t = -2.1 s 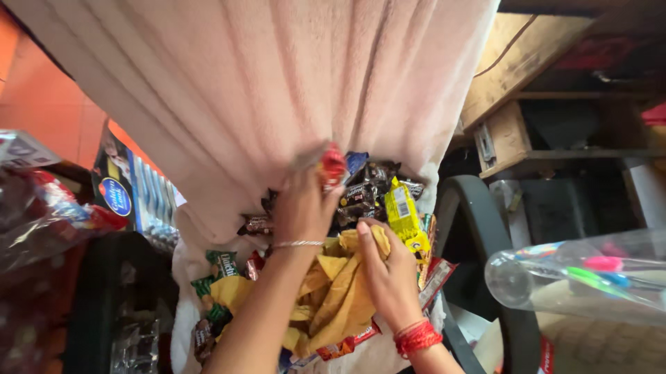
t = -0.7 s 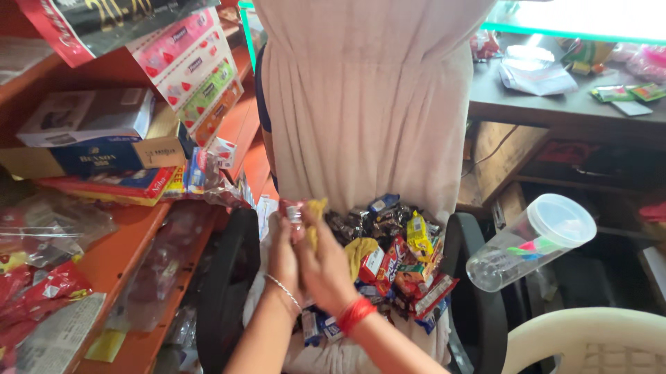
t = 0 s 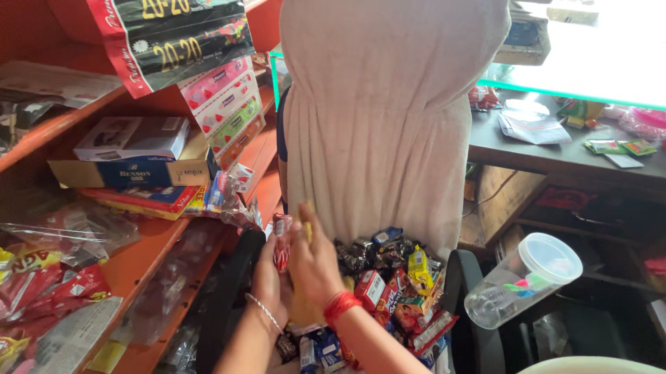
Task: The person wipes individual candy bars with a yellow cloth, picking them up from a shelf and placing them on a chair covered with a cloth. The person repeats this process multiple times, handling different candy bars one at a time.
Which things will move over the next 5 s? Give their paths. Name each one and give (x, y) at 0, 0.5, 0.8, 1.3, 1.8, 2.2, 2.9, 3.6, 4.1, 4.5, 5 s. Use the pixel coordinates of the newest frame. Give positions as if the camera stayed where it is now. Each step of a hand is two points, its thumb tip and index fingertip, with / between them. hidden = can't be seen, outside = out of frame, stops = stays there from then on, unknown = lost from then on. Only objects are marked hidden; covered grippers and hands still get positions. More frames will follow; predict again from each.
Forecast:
yellow cloth: (304, 291) (297, 256) (301, 250) (298, 247) (302, 254) (307, 323) (302, 274) (252, 287) outside hidden hidden
red snack packet: (281, 239) (278, 238) (287, 230) (284, 226) (285, 235) (286, 251) (279, 238) (231, 257) outside hidden hidden
left hand: (270, 236)/(292, 229) (263, 241)/(286, 241) (277, 235)/(296, 229) (271, 233)/(295, 225) (272, 239)/(296, 234) (273, 252)/(294, 248) (267, 242)/(294, 242) (213, 260)/(251, 265) outside/(11, 259) unknown
right hand: (300, 224)/(305, 203) (283, 260)/(286, 231) (287, 254)/(290, 225) (285, 253)/(288, 224) (292, 260)/(291, 232) (290, 257)/(288, 239) (289, 260)/(283, 242) (251, 277)/(242, 270) outside unknown

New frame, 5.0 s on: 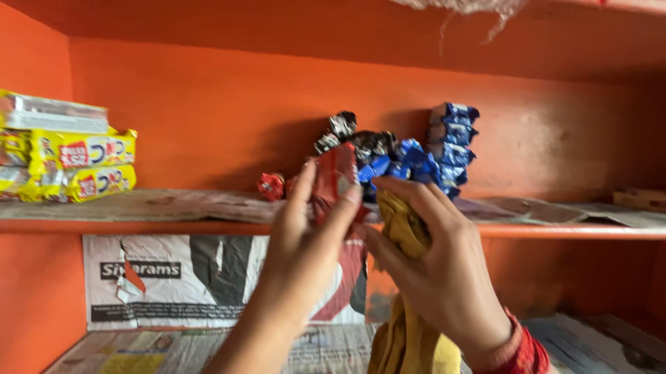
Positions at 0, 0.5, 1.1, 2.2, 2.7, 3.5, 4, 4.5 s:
yellow cloth: (411, 312) (330, 271) (335, 283) (338, 291) (340, 293) (340, 294) (341, 294) (338, 286)
red snack packet: (335, 182) (248, 154) (255, 186) hidden hidden hidden hidden hidden
left hand: (354, 192)/(314, 166) (263, 156)/(246, 150) (241, 174)/(243, 157) (235, 172)/(239, 167) (241, 180)/(246, 185) (242, 181)/(239, 174) (242, 171)/(238, 185) (247, 157)/(238, 180)
right hand: (367, 235)/(377, 179) (279, 175)/(289, 165) (286, 182)/(291, 172) stops

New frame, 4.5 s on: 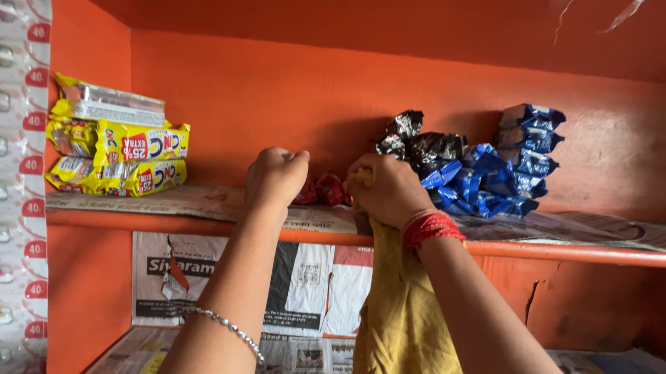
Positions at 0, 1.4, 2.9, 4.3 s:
yellow cloth: (401, 301) (392, 279) outside outside
left hand: (304, 153)/(294, 177) (314, 167)/(299, 169) outside outside
right hand: (348, 186)/(353, 175) (349, 189)/(360, 174) outside outside

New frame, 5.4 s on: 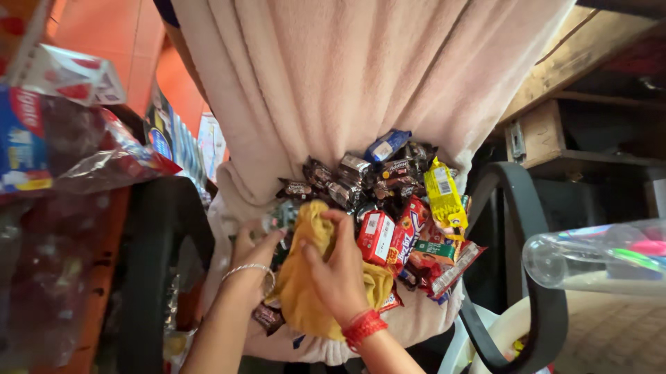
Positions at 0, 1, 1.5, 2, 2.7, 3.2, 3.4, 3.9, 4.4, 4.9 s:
yellow cloth: (307, 280) outside outside outside hidden hidden hidden hidden hidden hidden
dark green snack packet: (279, 221) (258, 254) (185, 240) hidden hidden hidden hidden hidden hidden hidden
left hand: (282, 231)/(260, 219) (252, 277)/(286, 264) (162, 246)/(211, 240) outside unknown
right hand: (307, 243)/(326, 217) (270, 317)/(291, 258) (196, 324)/(211, 267) unknown

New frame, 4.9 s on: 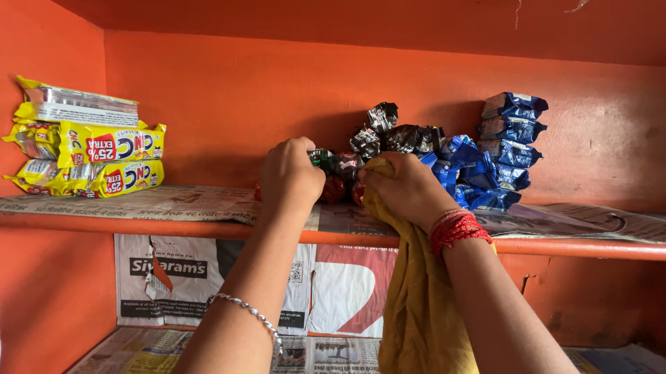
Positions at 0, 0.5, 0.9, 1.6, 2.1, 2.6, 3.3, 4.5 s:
yellow cloth: (421, 301) (413, 279) (411, 270) (403, 280) (433, 318) outside outside outside
dark green snack packet: (322, 160) (319, 162) (324, 167) (318, 174) (312, 181) stops
left hand: (305, 167)/(309, 148) (313, 170)/(307, 148) (316, 185)/(311, 164) (326, 187)/(325, 167) (403, 223)/(410, 187) outside outside outside
right hand: (362, 176)/(369, 172) (361, 182)/(366, 180) (360, 186)/(362, 182) (365, 181)/(377, 176) (412, 206)/(421, 185) outside outside outside

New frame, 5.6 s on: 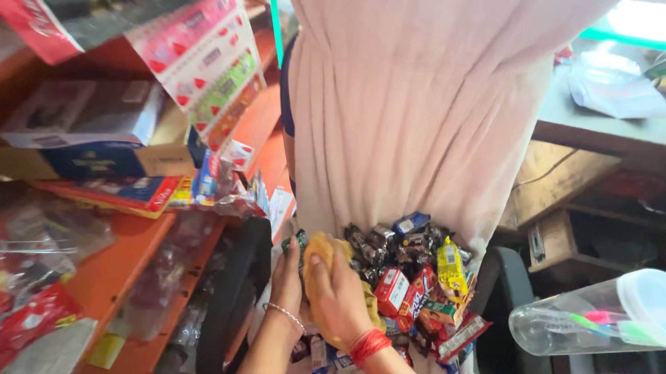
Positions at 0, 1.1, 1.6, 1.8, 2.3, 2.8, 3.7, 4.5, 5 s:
yellow cloth: (325, 275) outside hidden hidden hidden hidden hidden hidden hidden
dark green snack packet: (296, 245) (162, 248) hidden hidden hidden hidden hidden hidden hidden
left hand: (291, 241)/(307, 242) (134, 238)/(203, 228) unknown
right hand: (318, 265)/(328, 246) outside/(168, 315) unknown

